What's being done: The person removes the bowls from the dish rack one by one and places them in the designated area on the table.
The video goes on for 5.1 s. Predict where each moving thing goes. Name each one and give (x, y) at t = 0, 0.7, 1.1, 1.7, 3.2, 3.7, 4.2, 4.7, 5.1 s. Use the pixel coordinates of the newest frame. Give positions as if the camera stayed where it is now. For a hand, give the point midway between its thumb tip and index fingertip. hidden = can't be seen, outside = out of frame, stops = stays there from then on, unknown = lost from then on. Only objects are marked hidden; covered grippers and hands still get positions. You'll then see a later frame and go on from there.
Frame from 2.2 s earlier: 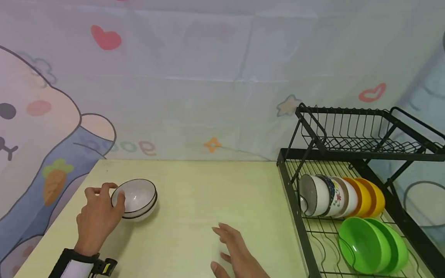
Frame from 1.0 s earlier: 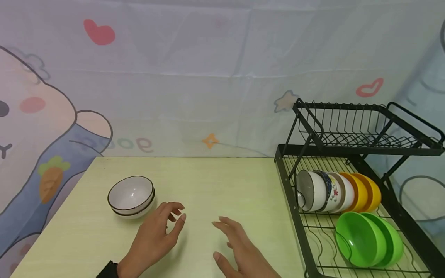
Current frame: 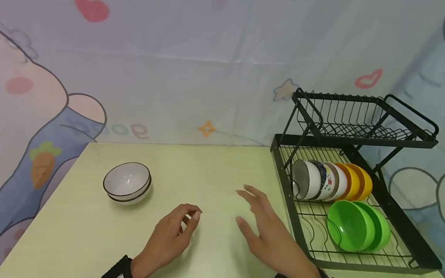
green plastic bowl: (350, 225) (350, 225) (350, 225) (350, 225) (334, 220) (331, 217) (335, 218) (329, 210) (321, 199)
left hand: (210, 209) (210, 210) (212, 213) (214, 216) (218, 224) stops
right hand: (241, 199) (298, 186) (322, 187) (335, 192) (329, 207) (332, 209) (335, 211) unknown

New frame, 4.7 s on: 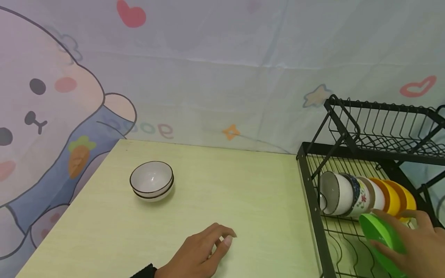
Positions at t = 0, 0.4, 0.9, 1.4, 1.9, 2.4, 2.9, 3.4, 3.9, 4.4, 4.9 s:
green plastic bowl: (373, 237) (369, 228) (344, 231) (285, 244) (251, 251) (247, 254) (233, 243) (216, 214) (202, 193) (202, 190) (202, 188)
left hand: (238, 231) (238, 230) (239, 232) (241, 231) (247, 232) (241, 231) (228, 217) (210, 200) (198, 190) (197, 187) (198, 186)

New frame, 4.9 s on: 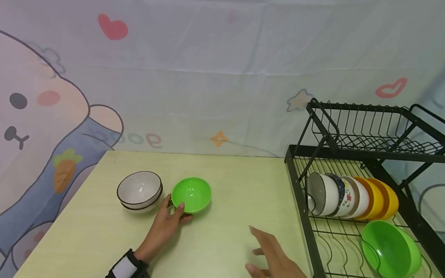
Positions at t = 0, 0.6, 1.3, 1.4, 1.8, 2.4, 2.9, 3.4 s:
left hand: (188, 193) (191, 193) (214, 212) (217, 214) (223, 221) (228, 229) (230, 232) (231, 234)
right hand: (248, 236) (249, 237) (249, 237) (248, 238) (248, 240) (258, 230) (280, 214) (312, 204)

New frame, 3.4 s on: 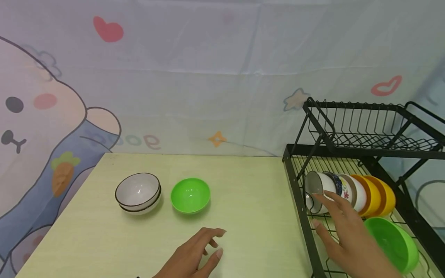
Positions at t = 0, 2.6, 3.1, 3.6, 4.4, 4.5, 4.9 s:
green plastic bowl: (395, 244) (381, 247) (379, 237) (377, 228) (337, 223) (330, 222) (298, 232)
right hand: (310, 203) (377, 227) unknown

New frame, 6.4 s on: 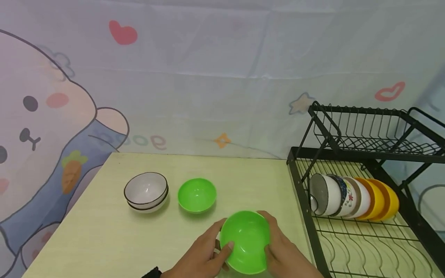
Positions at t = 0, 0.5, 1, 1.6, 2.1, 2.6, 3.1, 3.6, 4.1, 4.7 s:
green plastic bowl: (245, 242) (234, 236) (219, 218) (203, 193) (199, 191) stops
left hand: (239, 223) (225, 215) (212, 203) (199, 188) (194, 186) (194, 186) (193, 184) (193, 186) (198, 186) (219, 208)
right hand: (264, 221) (249, 214) (245, 213) (250, 210) (250, 210) (249, 211) (247, 214) (247, 214) (249, 215) (266, 215)

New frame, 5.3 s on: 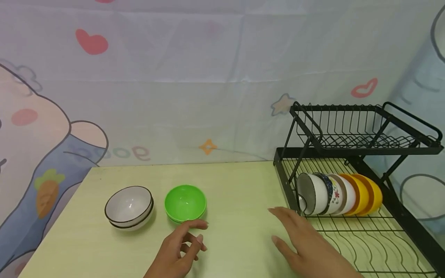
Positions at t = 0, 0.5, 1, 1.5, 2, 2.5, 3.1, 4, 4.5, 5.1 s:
white bowl with gray interior: (311, 194) (311, 194) (311, 194) (311, 194) (303, 190) (302, 192) (301, 191) (299, 192) (300, 193) (307, 201)
left hand: (213, 224) (218, 228) (220, 231) (223, 235) (224, 236) (224, 235) (226, 238) stops
right hand: (271, 217) (292, 201) (303, 183) (304, 179) (303, 180) (305, 180) (300, 179) (302, 182) (303, 179) (309, 179)

